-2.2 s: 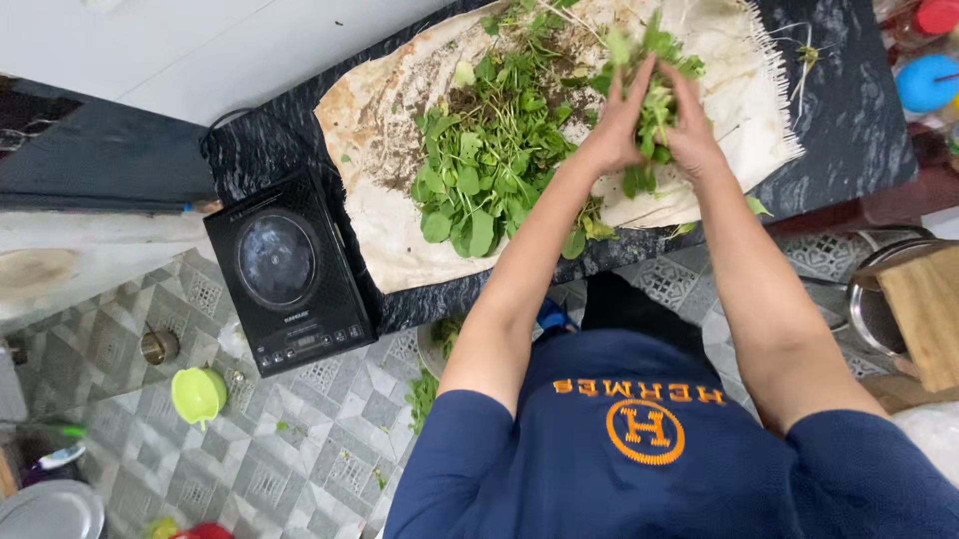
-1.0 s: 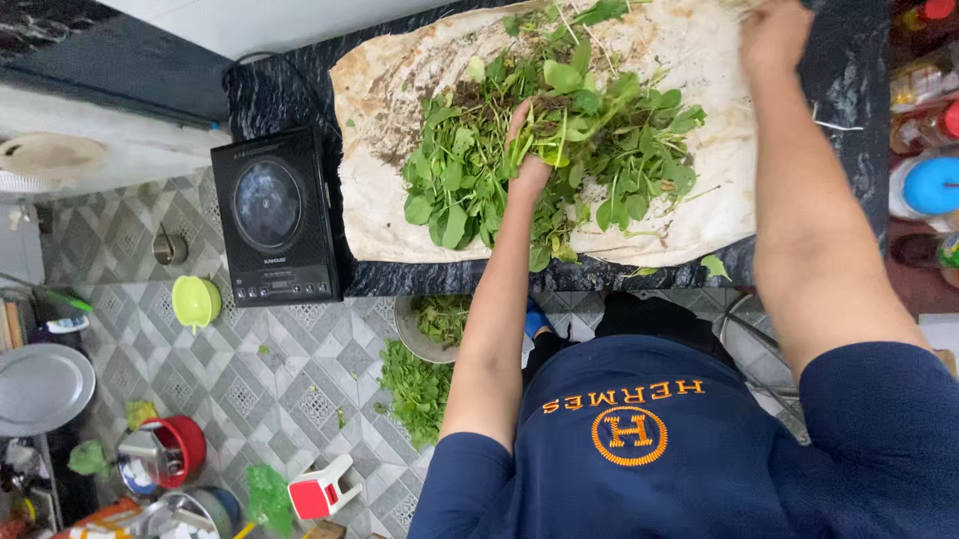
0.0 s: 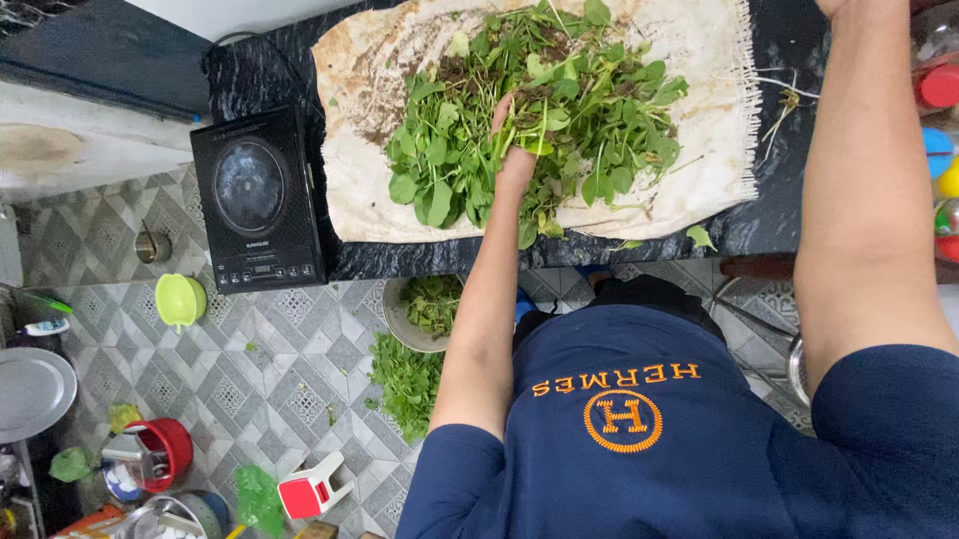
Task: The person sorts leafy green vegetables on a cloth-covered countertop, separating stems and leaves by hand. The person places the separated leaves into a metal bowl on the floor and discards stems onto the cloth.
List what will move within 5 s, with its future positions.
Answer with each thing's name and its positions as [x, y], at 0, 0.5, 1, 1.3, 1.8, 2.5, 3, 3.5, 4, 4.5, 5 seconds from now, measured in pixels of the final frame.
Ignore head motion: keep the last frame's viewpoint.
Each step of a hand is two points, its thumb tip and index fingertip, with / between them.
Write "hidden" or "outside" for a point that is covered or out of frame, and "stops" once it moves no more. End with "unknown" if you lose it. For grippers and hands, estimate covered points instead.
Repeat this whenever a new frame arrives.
bunch of green stems and leaf scraps: [533, 123] [523, 133] [520, 138] [518, 138] [512, 129] [581, 61] [567, 85] [413, 260] [387, 316] [419, 297] [419, 297]
left hand: [546, 121]/[519, 90] [527, 132]/[500, 102] [525, 138]/[507, 112] [535, 141]/[509, 110] [531, 136]/[493, 108] [600, 85]/[557, 60] [575, 119]/[538, 89] [345, 329]/[309, 309] [349, 361]/[326, 360] [360, 337]/[355, 335] [344, 349]/[351, 349]
right hand: outside [598, 113]/[596, 67] [653, 166]/[629, 71] [646, 151]/[605, 102] [651, 106]/[650, 84] [624, 67]/[639, 36] [589, 114]/[611, 76] [331, 323]/[319, 301] [328, 362]/[320, 345] [388, 316]/[392, 296] [368, 362]/[361, 347]

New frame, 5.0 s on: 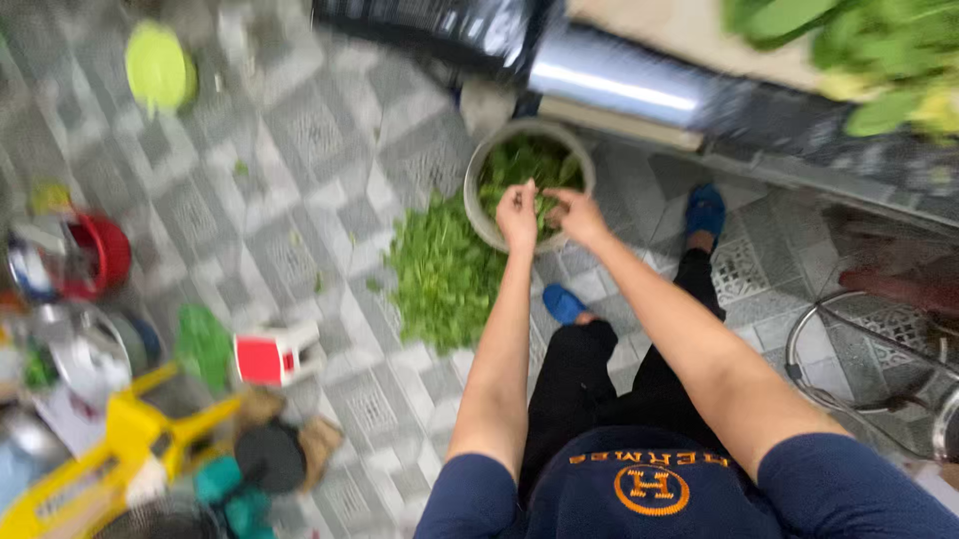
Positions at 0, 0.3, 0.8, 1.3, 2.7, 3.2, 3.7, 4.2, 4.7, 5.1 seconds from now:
left hand: [533, 183]/[533, 187] [720, 128]/[722, 99] outside outside outside outside outside outside outside outside
right hand: [552, 208]/[546, 190] [694, 162]/[696, 140] outside outside outside outside outside outside outside outside

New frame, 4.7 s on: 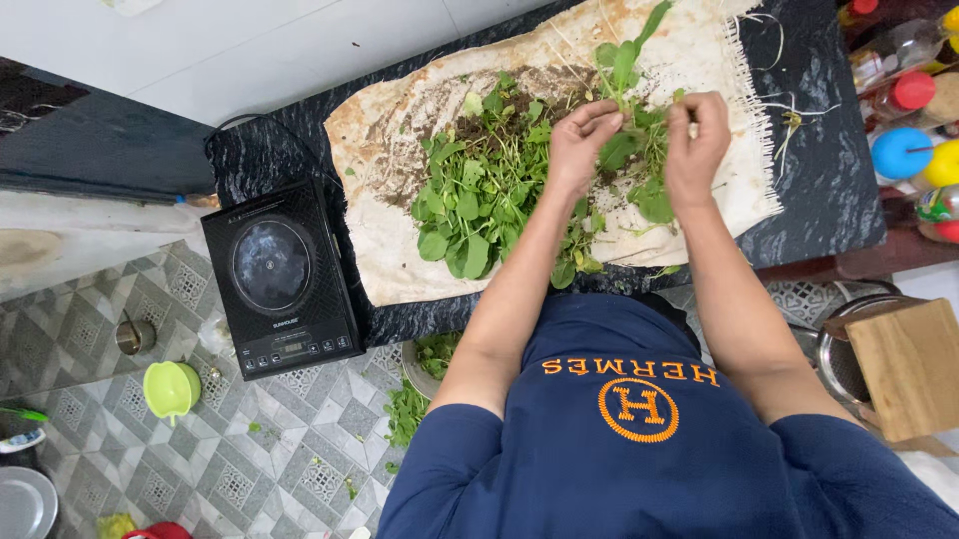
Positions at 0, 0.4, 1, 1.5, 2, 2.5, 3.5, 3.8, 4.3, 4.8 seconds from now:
leafy green sprig: [623, 66] [645, 74] [667, 139] [727, 176] [712, 183] stops
leafy green sprig: hidden hidden hidden hidden hidden [549, 227] [546, 226] [550, 208] [612, 194] [702, 198]
left hand: [619, 121]/[619, 103] [611, 110]/[617, 95] [656, 156]/[658, 157] [662, 172]/[645, 151] [422, 210]/[419, 206] [463, 202]/[459, 188] [526, 183]/[532, 177] [527, 169]/[536, 162] [580, 156]/[587, 150] [661, 150]/[641, 130]
right hand: [670, 107]/[675, 109] [658, 112]/[655, 102] [675, 165]/[680, 158] [730, 152]/[730, 153] [510, 227]/[518, 223] [542, 205]/[550, 204] [628, 188]/[650, 198] [600, 171]/[602, 175] [605, 169]/[608, 166] [726, 157]/[722, 161]

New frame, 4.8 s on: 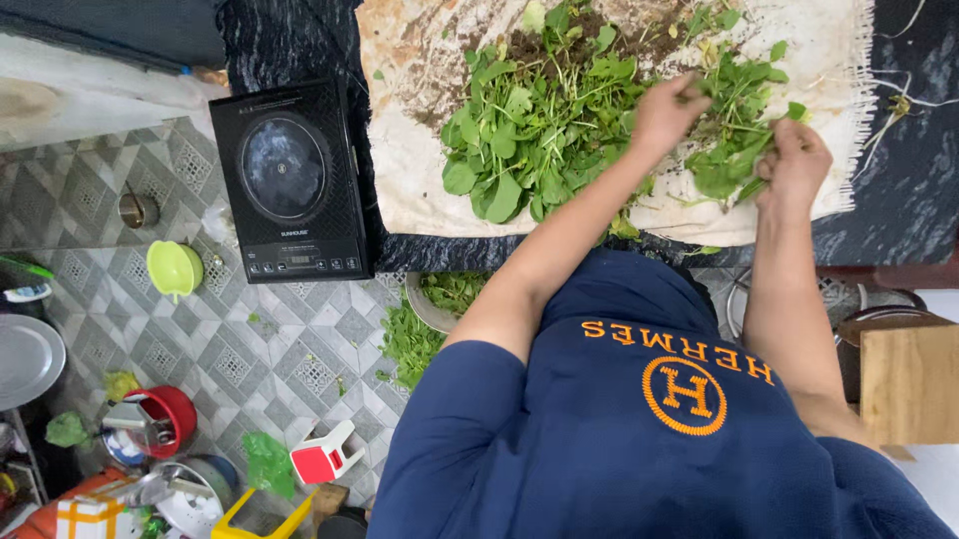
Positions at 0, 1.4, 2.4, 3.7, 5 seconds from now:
pile of leafy greens: [539, 127] [539, 127] [539, 127] [539, 127] [518, 152]
left hand: [710, 99]/[692, 72] [475, 148]/[461, 104] [659, 59]/[663, 23] [652, 57]/[629, 61] [490, 136]/[458, 131]
right hand: [781, 117]/[775, 121] [568, 140]/[558, 142] [700, 86]/[706, 82] [644, 82]/[642, 79] [560, 136]/[570, 108]

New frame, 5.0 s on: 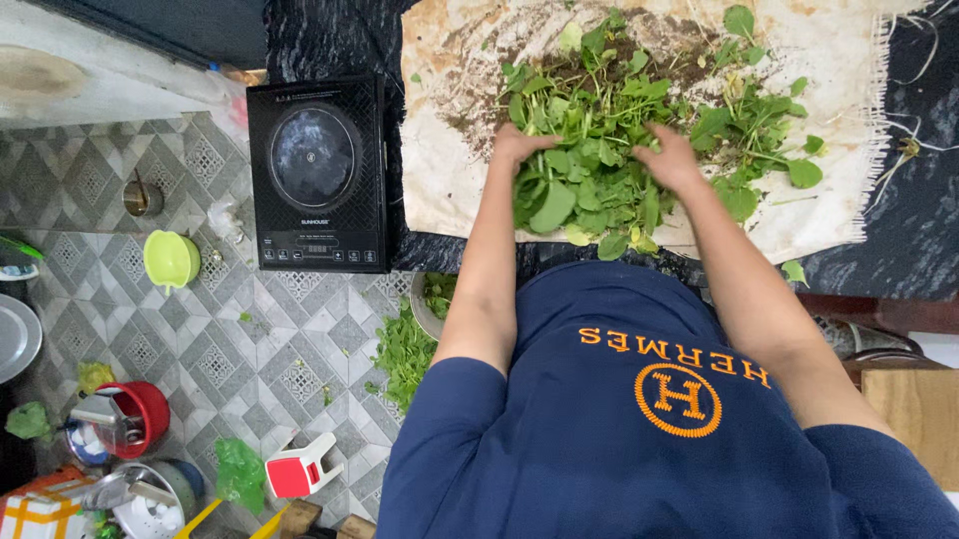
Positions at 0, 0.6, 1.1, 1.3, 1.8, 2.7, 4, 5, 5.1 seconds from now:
pile of leafy greens: [584, 157] [598, 135] [620, 164] [630, 145] stops
small bunch of broad green leaves: hidden hidden hidden hidden hidden hidden [672, 98] [837, 195] [839, 202]
left hand: [555, 141]/[520, 135] [601, 129]/[567, 107] [663, 155]/[643, 104] [591, 117]/[590, 100] [603, 149]/[604, 143] [637, 68]/[656, 67] [592, 51]/[599, 36] [796, 67]/[826, 47] [783, 62]/[828, 36]
right hand: [631, 146]/[642, 122] [608, 154]/[607, 141] [706, 167]/[704, 160] [702, 157]/[699, 153] [655, 147]/[659, 141] [672, 131]/[682, 108] [636, 74]/[641, 60] [902, 132]/[893, 144] [908, 141]/[898, 153]

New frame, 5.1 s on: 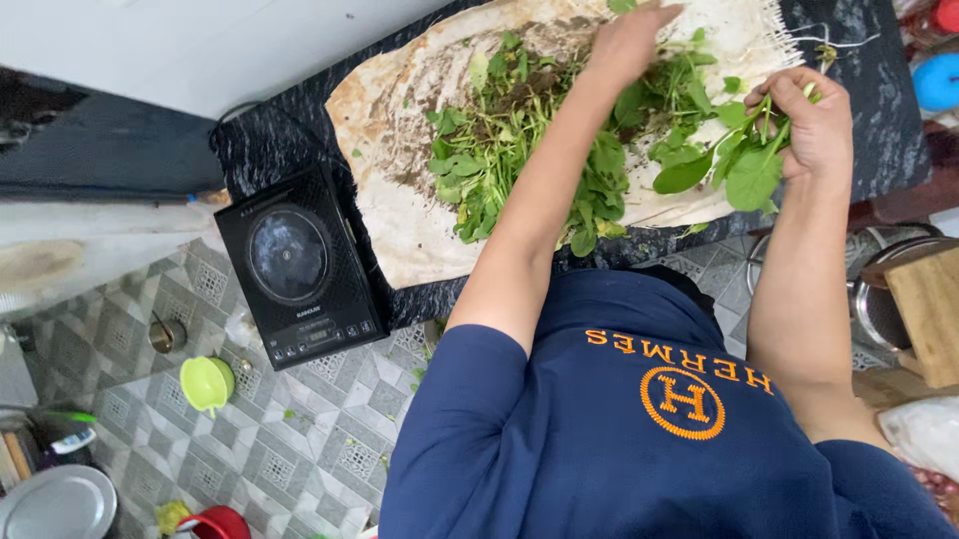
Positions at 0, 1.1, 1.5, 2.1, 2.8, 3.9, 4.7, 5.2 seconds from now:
small bunch of broad green leaves: [739, 153] [667, 132] [626, 125] [708, 120] [673, 122] [633, 61] [639, 91] [726, 74]
left hand: [647, 43]/[675, 8] [558, 56]/[559, 51] [560, 57]/[563, 55] [633, 35]/[622, 37] [556, 115]/[557, 114] [531, 91]/[534, 97] [598, 68]/[587, 66] [674, 41]/[679, 8]
right hand: [773, 80]/[770, 93] [615, 95]/[620, 86] [572, 80]/[579, 72] [720, 44]/[720, 42] [669, 57]/[670, 64] [624, 43]/[619, 39] [604, 60]/[608, 52] [698, 44]/[704, 32]

